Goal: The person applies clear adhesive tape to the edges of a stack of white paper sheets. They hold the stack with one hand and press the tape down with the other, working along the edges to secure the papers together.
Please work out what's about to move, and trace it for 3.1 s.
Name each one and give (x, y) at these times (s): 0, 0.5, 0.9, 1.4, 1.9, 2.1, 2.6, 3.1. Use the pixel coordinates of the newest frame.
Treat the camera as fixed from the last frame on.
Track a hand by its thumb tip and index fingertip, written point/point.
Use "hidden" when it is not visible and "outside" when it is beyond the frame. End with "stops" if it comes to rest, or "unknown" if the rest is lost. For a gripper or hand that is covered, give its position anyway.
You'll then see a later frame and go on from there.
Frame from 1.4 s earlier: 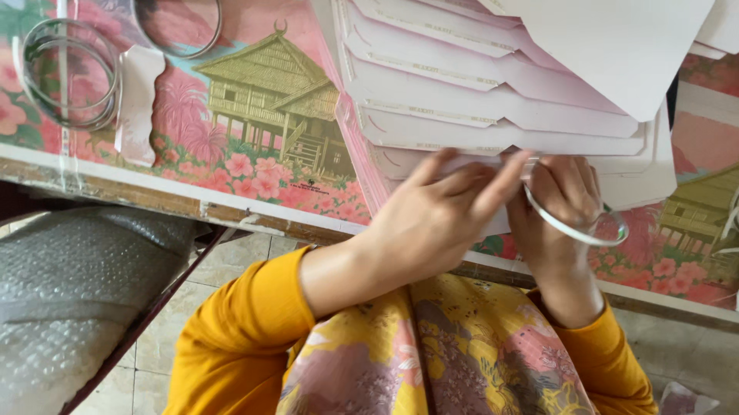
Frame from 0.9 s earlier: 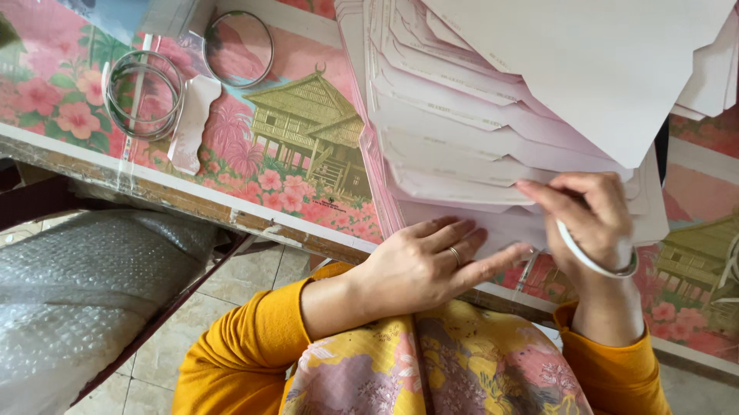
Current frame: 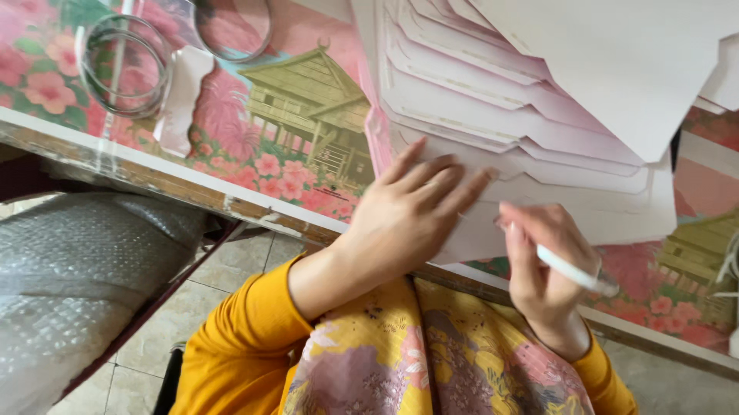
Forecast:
thin roll of tape: (574, 269) (527, 241) (581, 247) (624, 248) (692, 270) (654, 274) (658, 276) (593, 345)
stack of white die-cut paper sheets: (523, 113) (523, 113) (523, 113) (523, 113) (523, 113) (518, 115) (515, 132) (520, 163)
left hand: (455, 197)/(490, 169) (391, 211)/(421, 176) (464, 232)/(516, 178) (491, 198)/(509, 163) (390, 231)/(351, 145) (406, 223)/(377, 146) (361, 201)/(341, 131) (417, 310)/(395, 324)
right hand: (518, 221)/(506, 209) (476, 192)/(468, 174) (530, 191)/(528, 191) (572, 206)/(565, 184) (686, 225)/(681, 214) (630, 229)/(646, 217) (623, 230)/(637, 216) (529, 300)/(542, 281)

